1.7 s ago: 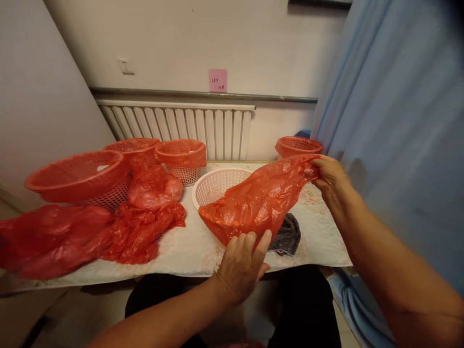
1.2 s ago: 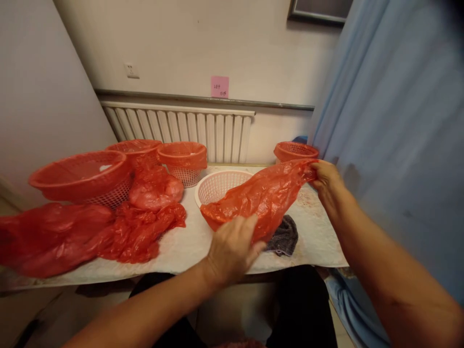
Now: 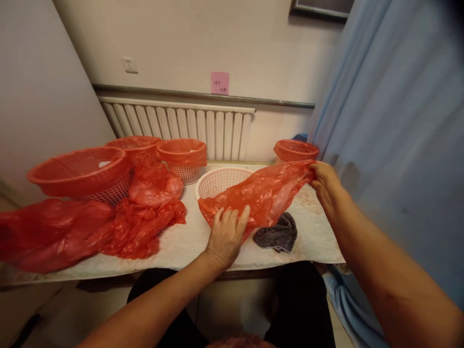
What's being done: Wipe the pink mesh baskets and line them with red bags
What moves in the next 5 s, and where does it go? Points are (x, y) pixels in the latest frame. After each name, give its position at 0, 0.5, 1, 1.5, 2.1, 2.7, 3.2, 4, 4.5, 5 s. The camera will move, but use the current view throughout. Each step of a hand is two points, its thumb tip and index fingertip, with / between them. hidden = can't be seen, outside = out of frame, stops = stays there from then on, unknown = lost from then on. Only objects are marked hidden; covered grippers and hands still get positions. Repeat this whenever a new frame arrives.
pink mesh basket: (232, 206) (232, 206) (232, 206) (232, 206) (231, 208) (232, 221) stops
red plastic bag: (256, 199) (264, 196) (245, 186) (236, 199) (234, 202) (233, 215) (234, 219) (234, 212) (233, 209) (234, 208)
left hand: (243, 227)/(248, 208) (221, 198)/(227, 199) unknown
right hand: (305, 168)/(307, 162) (302, 168)/(303, 162) (293, 161)/(291, 153) (258, 185)/(252, 183) (267, 192)/(258, 187) (267, 201)/(257, 195) (270, 206)/(255, 197) (279, 196)/(275, 195) (277, 197)/(277, 196) (276, 197)/(274, 194)

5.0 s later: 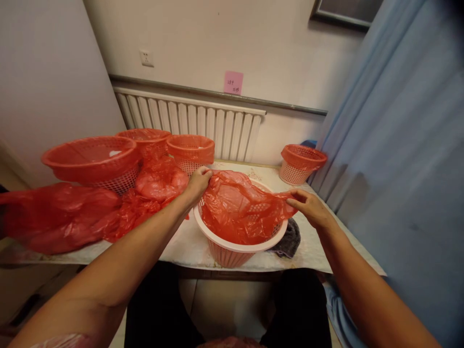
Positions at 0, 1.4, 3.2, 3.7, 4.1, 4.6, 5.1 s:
right hand: (285, 200)/(283, 197) (279, 179)/(274, 182) (260, 183)/(263, 182) (267, 197)/(265, 200) (275, 195)/(274, 195) (276, 208)/(264, 191) (264, 218)/(254, 199)

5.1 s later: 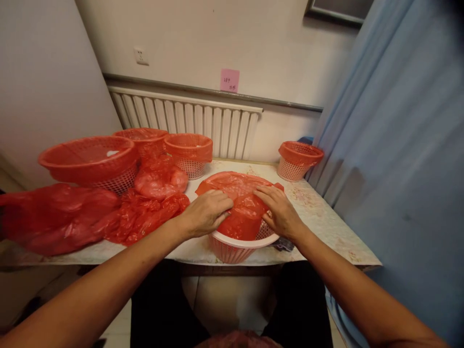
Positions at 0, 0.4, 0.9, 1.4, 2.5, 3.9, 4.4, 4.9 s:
left hand: (230, 211)/(228, 216) (225, 220)/(224, 222) (214, 233)/(218, 234) (212, 239)/(215, 239) (192, 195)/(188, 189) (207, 200)/(202, 187) stops
right hand: (264, 212)/(253, 194) (279, 218)/(271, 213) (278, 243)/(275, 244) (273, 240)/(267, 238) (287, 236)/(280, 235) (283, 194)/(283, 198) (273, 204)/(272, 206) (298, 189)/(296, 187)

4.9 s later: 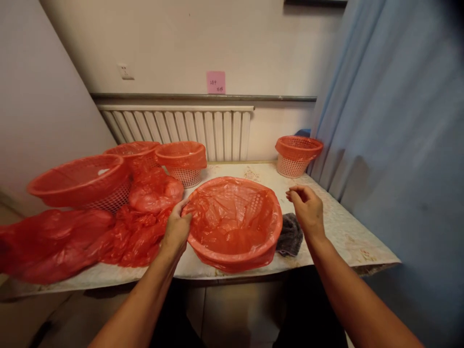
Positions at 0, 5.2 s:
right hand: (291, 192)/(289, 190) (258, 221)/(250, 217)

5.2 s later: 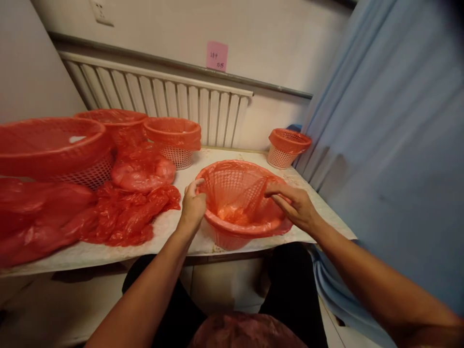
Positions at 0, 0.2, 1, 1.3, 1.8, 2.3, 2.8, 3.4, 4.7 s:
pink mesh basket: hidden (244, 208) (243, 203) (246, 202) (245, 201) (248, 202) (242, 201) (241, 201) (235, 199)
red plastic bag: hidden (246, 200) (244, 194) (247, 194) (246, 194) (248, 195) (243, 191) (242, 192) (235, 189)
right hand: (274, 197)/(265, 194) (274, 229)/(266, 217) (302, 218)/(304, 208) (290, 212)/(278, 210) (278, 214)/(273, 216) (272, 224)/(268, 218) (242, 222)/(247, 220) (266, 215)/(264, 214) (255, 210)/(260, 213)

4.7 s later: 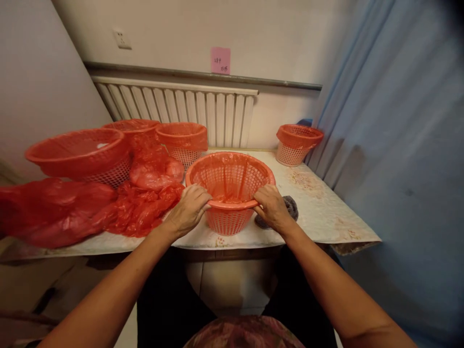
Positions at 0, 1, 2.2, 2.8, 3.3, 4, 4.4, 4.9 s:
left hand: (213, 206)/(213, 204) (211, 202)/(217, 203) (220, 208)/(213, 207) (212, 205)/(212, 203) (229, 205)/(227, 208) (225, 214)/(232, 200) (221, 202)/(220, 206) (229, 209)/(229, 204)
right hand: (251, 203)/(256, 206) (253, 202)/(255, 207) (248, 204)/(253, 209) (244, 206)/(248, 208) (239, 207)/(243, 208) (243, 203)/(244, 207) (246, 204)/(251, 206) (233, 205)/(237, 208)

